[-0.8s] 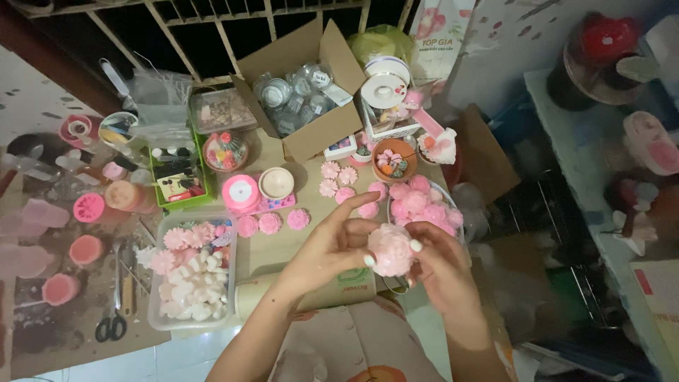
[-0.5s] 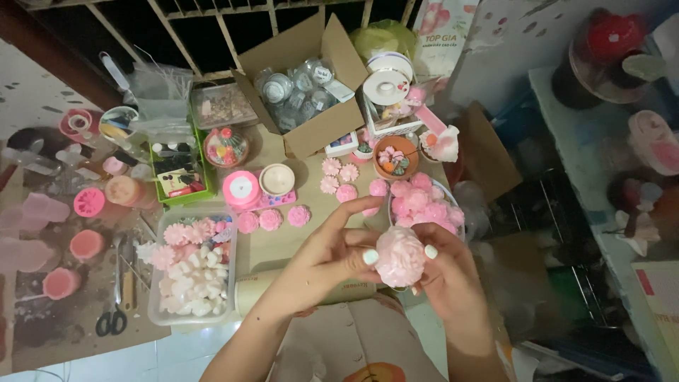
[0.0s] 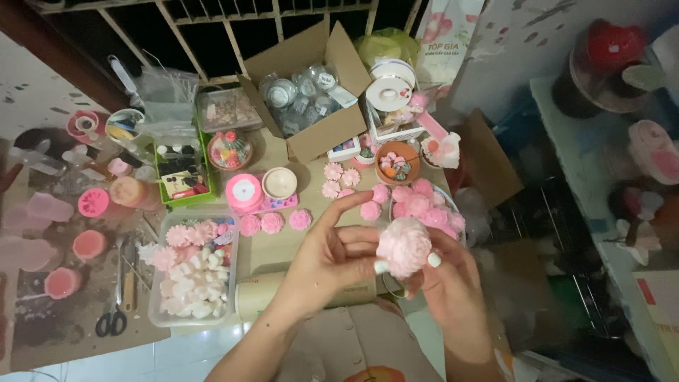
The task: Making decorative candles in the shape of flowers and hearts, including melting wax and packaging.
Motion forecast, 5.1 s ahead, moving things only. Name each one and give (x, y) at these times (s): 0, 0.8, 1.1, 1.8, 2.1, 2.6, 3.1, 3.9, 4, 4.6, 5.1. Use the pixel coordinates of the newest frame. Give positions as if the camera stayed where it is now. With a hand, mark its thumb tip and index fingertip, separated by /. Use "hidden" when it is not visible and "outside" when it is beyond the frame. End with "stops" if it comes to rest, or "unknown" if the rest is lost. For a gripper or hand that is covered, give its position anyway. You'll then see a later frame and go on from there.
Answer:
pale pink flower candle in plastic wrap: (404, 247) (379, 230) (367, 227) (365, 230) (358, 236) (351, 232) (357, 236) (357, 242) (354, 239) (361, 252) (365, 257)
left hand: (381, 269)/(372, 198) (363, 225)/(375, 213) (348, 221)/(359, 209) (350, 208)/(355, 214) (350, 213)/(361, 214) (330, 204)/(346, 220) (347, 207)/(354, 221) (353, 212)/(356, 222) (342, 211)/(352, 224) (332, 214)/(362, 227) (342, 217)/(367, 232)
right hand: (433, 254)/(414, 230) (389, 220)/(393, 212) (386, 213)/(391, 216) (379, 217)/(378, 214) (368, 228)/(363, 222) (373, 255)/(374, 216) (378, 245)/(374, 233) (377, 249)/(374, 240) (377, 260)/(371, 242) (393, 257)/(388, 241) (391, 260)/(389, 251)

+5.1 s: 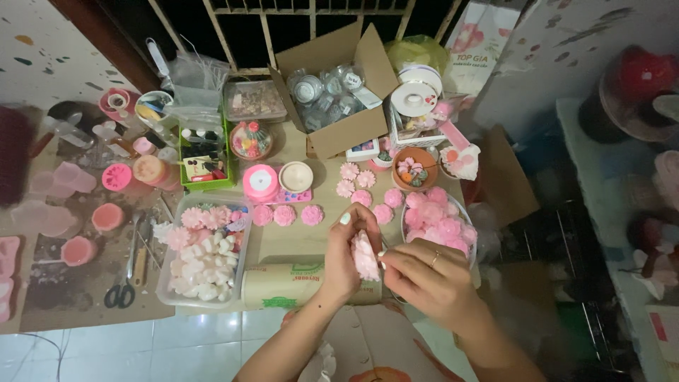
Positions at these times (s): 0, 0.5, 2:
pale pink flower candle in plastic wrap: (365, 257) (368, 254) (375, 212)
left hand: (346, 214)/(370, 232) (351, 219)/(364, 234) (290, 260)/(308, 253)
right hand: (390, 263)/(389, 254) (384, 269)/(383, 251) (366, 221)/(376, 208)

